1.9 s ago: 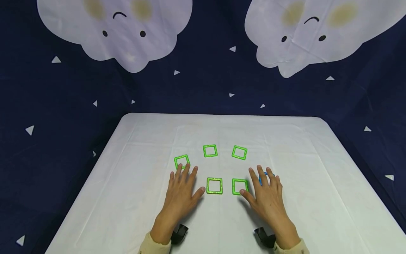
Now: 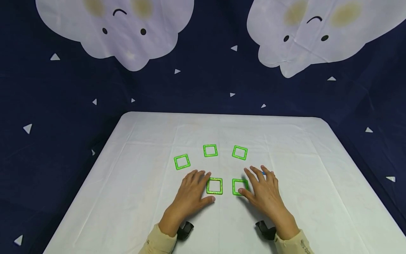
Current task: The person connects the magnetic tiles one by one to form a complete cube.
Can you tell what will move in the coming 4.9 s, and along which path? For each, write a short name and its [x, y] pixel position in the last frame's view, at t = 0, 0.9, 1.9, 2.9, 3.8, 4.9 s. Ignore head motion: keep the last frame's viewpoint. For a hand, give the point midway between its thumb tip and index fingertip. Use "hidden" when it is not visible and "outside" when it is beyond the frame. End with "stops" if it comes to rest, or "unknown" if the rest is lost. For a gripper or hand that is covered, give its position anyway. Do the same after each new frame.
right hand: [243, 181] [245, 183] [246, 184] [248, 185] [251, 189] [246, 182]

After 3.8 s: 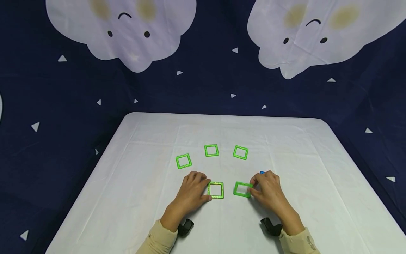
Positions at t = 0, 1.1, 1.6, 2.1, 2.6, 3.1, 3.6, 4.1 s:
green square magnetic tile: [243, 189] [239, 181] [235, 179] [231, 176] [225, 177] [223, 178] stops
right hand: [251, 188] [247, 181] [242, 178] [237, 176] [231, 177] stops

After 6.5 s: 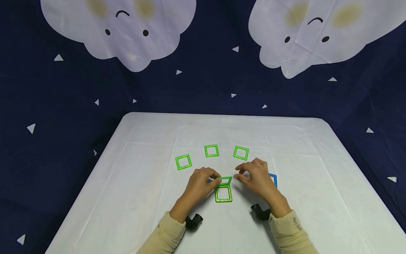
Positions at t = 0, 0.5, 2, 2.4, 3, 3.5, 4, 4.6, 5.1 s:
green square magnetic tile: [224, 181] [221, 182] [218, 185] stops
left hand: [222, 180] [220, 183] [216, 187] stops
right hand: [237, 174] [242, 161] [249, 150] [247, 151] [247, 153] [248, 152] [250, 152] [249, 154] [248, 157]

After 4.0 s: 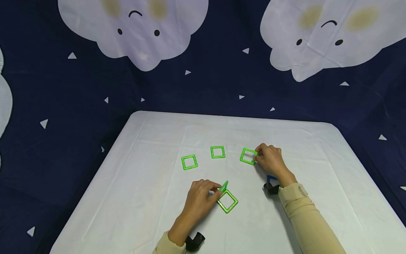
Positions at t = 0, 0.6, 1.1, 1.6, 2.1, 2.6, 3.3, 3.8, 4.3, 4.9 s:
green square magnetic tile: [249, 156] [248, 158] [248, 159] [248, 158] [248, 165] [245, 174] [242, 183] [238, 188] [235, 190] [235, 190]
right hand: [257, 155] [256, 157] [255, 159] [255, 160] [254, 167] [252, 177] [247, 186] [243, 191] [240, 194] [239, 194]

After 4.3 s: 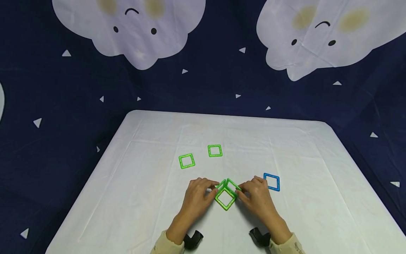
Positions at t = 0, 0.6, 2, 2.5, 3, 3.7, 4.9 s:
green square magnetic tile: [221, 186] [222, 187] [222, 193] [221, 193] [221, 195] [222, 199] [223, 202]
green square magnetic tile: [233, 188] [233, 188] [231, 185] [229, 184] [228, 184] [226, 186] [224, 187]
left hand: [219, 188] [219, 187] [227, 179] [226, 181] [224, 183] [223, 186] [222, 190]
right hand: [238, 191] [236, 192] [235, 184] [237, 179] [240, 163] [233, 150] [221, 147]

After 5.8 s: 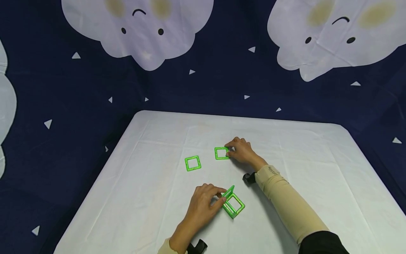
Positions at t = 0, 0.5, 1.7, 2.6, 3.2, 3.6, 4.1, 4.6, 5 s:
green square magnetic tile: [222, 153] [223, 152] [224, 155] [228, 157] [236, 162] [241, 171] [245, 182] [246, 189] [246, 193]
right hand: [226, 151] [227, 149] [230, 153] [233, 155] [242, 162] [248, 172] [252, 183] [253, 191] [252, 194]

